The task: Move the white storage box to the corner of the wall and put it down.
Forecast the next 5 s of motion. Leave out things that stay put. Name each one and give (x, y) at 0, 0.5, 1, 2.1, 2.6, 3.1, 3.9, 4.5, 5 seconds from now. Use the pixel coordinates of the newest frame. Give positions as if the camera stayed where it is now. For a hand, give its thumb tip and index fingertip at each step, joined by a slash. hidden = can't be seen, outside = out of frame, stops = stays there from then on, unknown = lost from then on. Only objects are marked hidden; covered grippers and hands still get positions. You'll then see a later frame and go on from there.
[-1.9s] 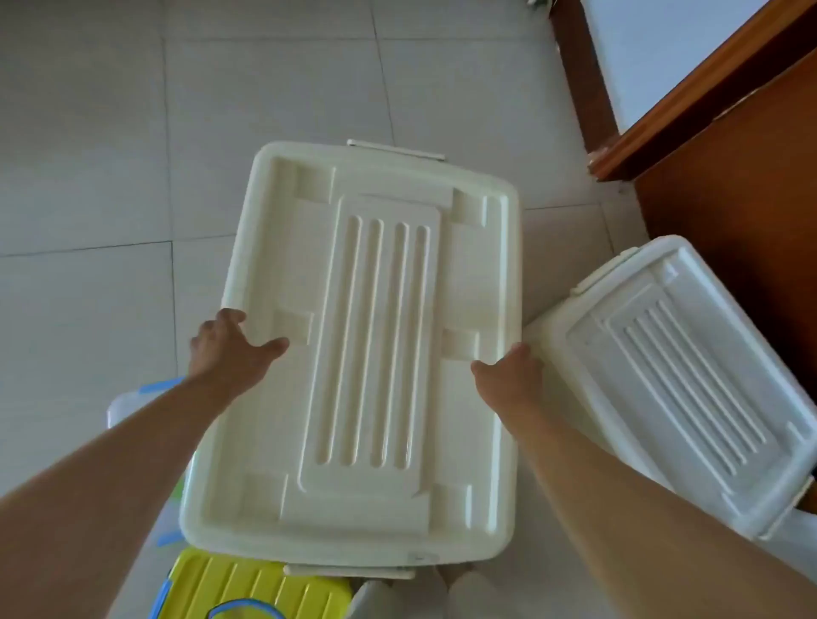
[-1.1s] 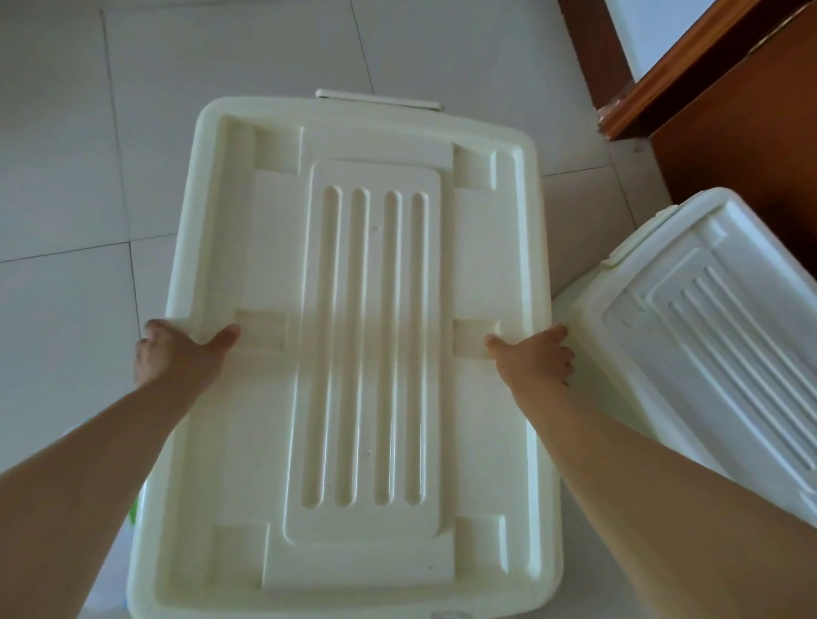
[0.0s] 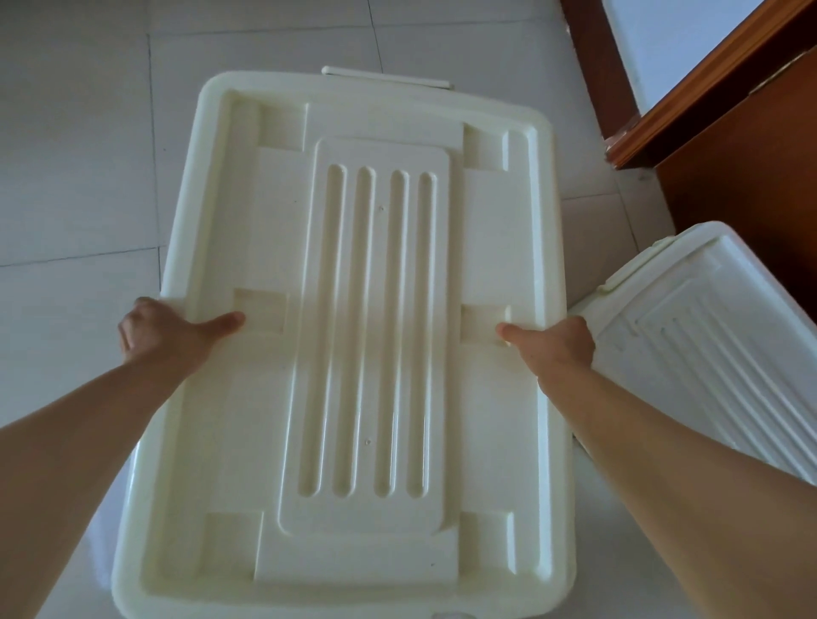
large cream-white storage box: (368, 338) (385, 205) (471, 5) outside outside outside outside outside outside
left hand: (246, 313)/(163, 326) (208, 147)/(83, 151) outside outside outside outside outside outside outside
right hand: (495, 323)/(556, 330) (559, 187)/(623, 207) outside/(706, 9) outside outside outside/(541, 6) outside/(537, 18) outside outside

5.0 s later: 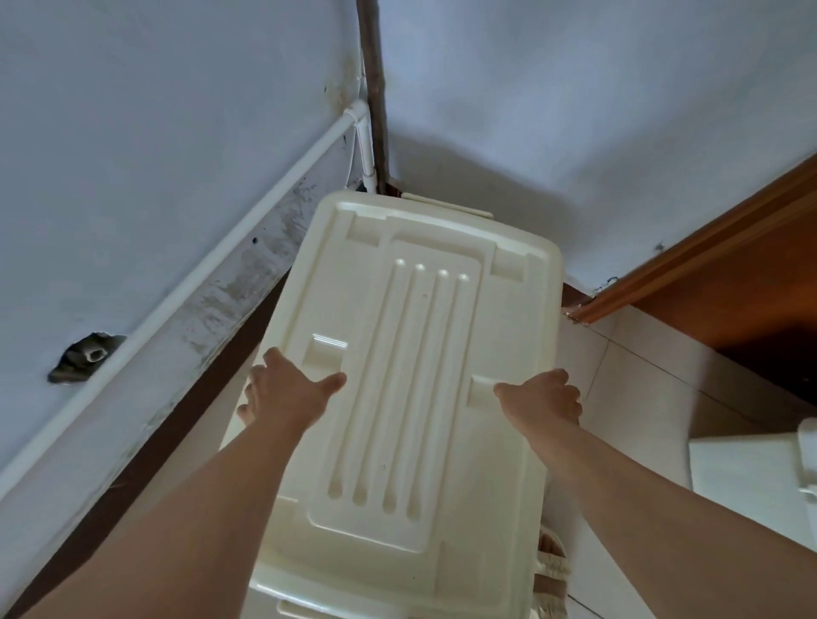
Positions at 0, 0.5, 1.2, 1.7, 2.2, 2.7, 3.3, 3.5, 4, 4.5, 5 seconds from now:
large cream-white storage box: (402, 383) (400, 383) (395, 371) (389, 360) (366, 357) (361, 357) (377, 311) (371, 301) stops
left hand: (342, 375)/(268, 352) (394, 407)/(314, 397) (487, 531)/(414, 541) (555, 574)/(491, 571) (546, 502)/(494, 474) (516, 529)/(506, 480) (493, 490)/(491, 440) (477, 470)/(476, 421) (476, 473)/(464, 423) (494, 438)/(466, 423) (498, 462)/(472, 430)
right hand: (505, 390)/(547, 385) (509, 385)/(551, 371) (542, 461)/(530, 401) (568, 502)/(542, 450) (564, 409)/(509, 402) (540, 388)/(521, 394) (560, 372)/(526, 370) (551, 363)/(516, 358) (546, 359)/(511, 357) (564, 328)/(526, 321) (564, 336)/(528, 324)

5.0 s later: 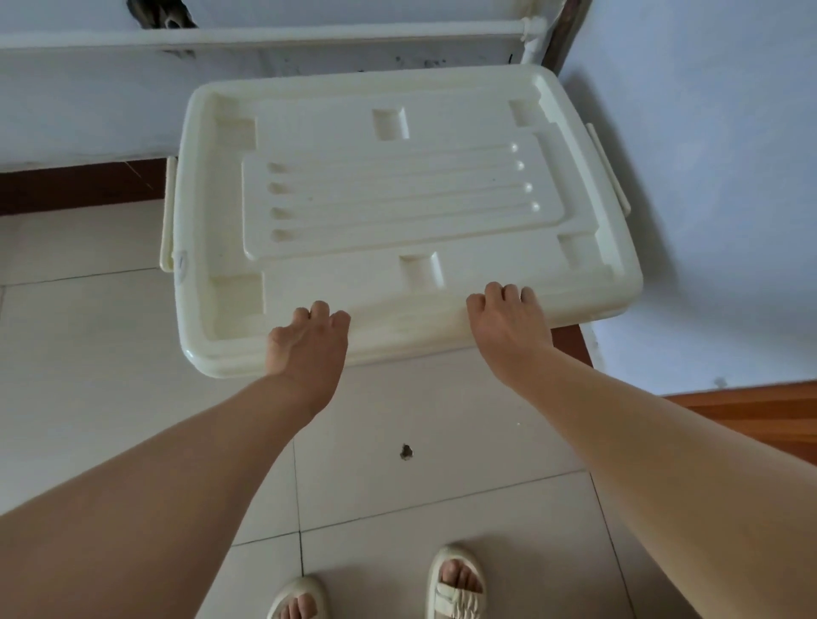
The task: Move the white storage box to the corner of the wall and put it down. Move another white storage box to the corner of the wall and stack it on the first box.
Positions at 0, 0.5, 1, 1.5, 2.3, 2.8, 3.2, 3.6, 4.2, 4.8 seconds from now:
large cream-white storage box: (403, 204) (387, 219) stops
left hand: (324, 365)/(332, 316) (315, 418)/(359, 317) (347, 616)/(401, 468) outside unknown
right hand: (507, 340)/(484, 296) (522, 395)/(502, 311) (602, 602)/(571, 460) outside unknown

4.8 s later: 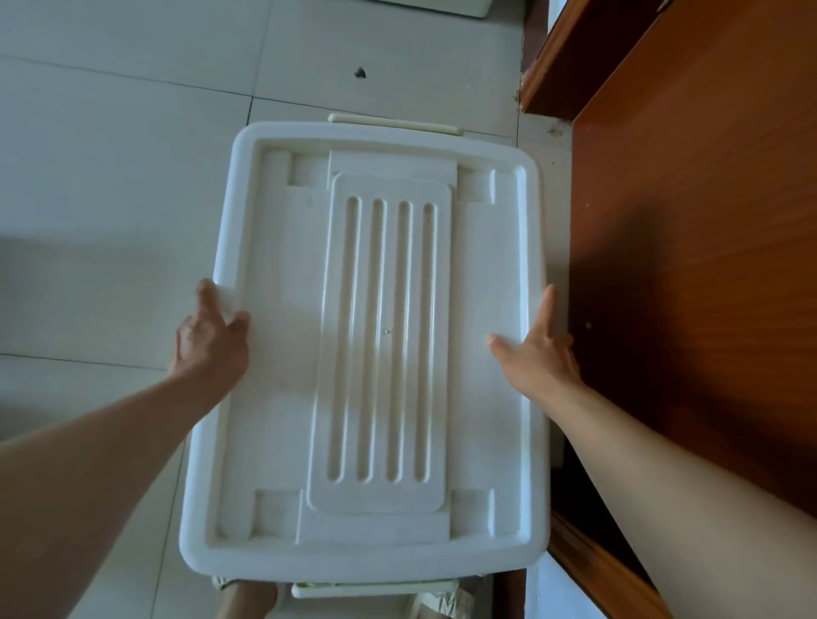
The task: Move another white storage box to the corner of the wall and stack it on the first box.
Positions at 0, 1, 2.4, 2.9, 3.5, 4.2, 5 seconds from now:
white storage box with cream latches: (383, 342) (363, 332) outside outside outside outside outside
left hand: (240, 312)/(207, 280) (175, 270)/(115, 299) unknown
right hand: (492, 332)/(557, 284) (478, 305)/(548, 309) unknown

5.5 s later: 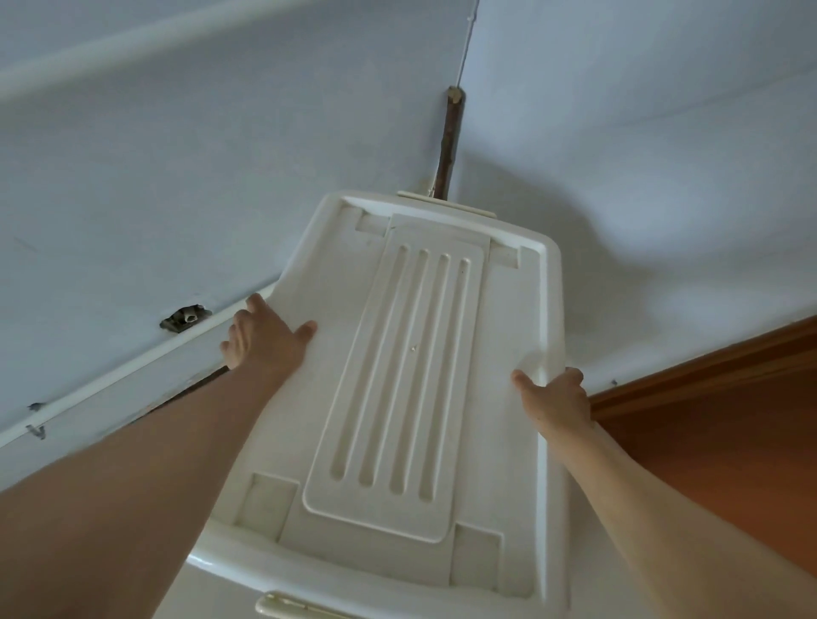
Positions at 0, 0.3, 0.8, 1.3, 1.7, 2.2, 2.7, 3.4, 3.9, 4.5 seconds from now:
white storage box with cream latches: (406, 373) (406, 373) (431, 385) (438, 395) (439, 386) (425, 376) (432, 379) (448, 386) (460, 403) (459, 404)
left hand: (309, 320)/(255, 306) (360, 360)/(298, 319) (438, 416)/(361, 409) (461, 489)/(371, 510) (422, 525)/(346, 586) (391, 548)/outside (392, 552)/(329, 618) (442, 566)/(377, 618) (575, 527)/(483, 522) (532, 562)/(522, 502)
right hand: (517, 371)/(563, 375) (507, 372)/(563, 350) (534, 348)/(561, 309) (531, 343)/(539, 292) (503, 278)/(493, 241) (476, 252)/(466, 212) (498, 318)/(464, 277) (509, 378)/(472, 330) (559, 437)/(502, 399) (575, 403)/(544, 410)

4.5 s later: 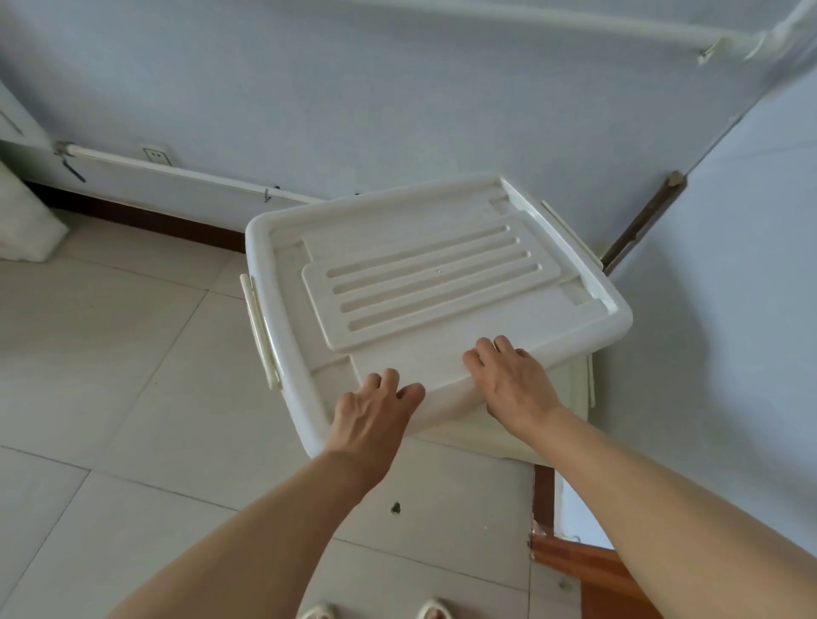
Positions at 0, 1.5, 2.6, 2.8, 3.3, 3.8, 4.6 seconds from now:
white storage box with cream latches: (431, 294) (435, 267) (431, 263) (431, 262) (432, 268) stops
left hand: (375, 423)/(407, 388) (317, 371)/(352, 333) (288, 257)/(276, 217) (287, 256)/(278, 222) (284, 259)/(278, 230) (282, 263)/(280, 228) (288, 254)/(280, 227)
right hand: (515, 398)/(486, 375) (457, 376)/(441, 354) (525, 277)/(526, 252) (531, 280)/(535, 248) (559, 279)/(575, 243) (562, 280)/(582, 251) (566, 276)/(597, 257)

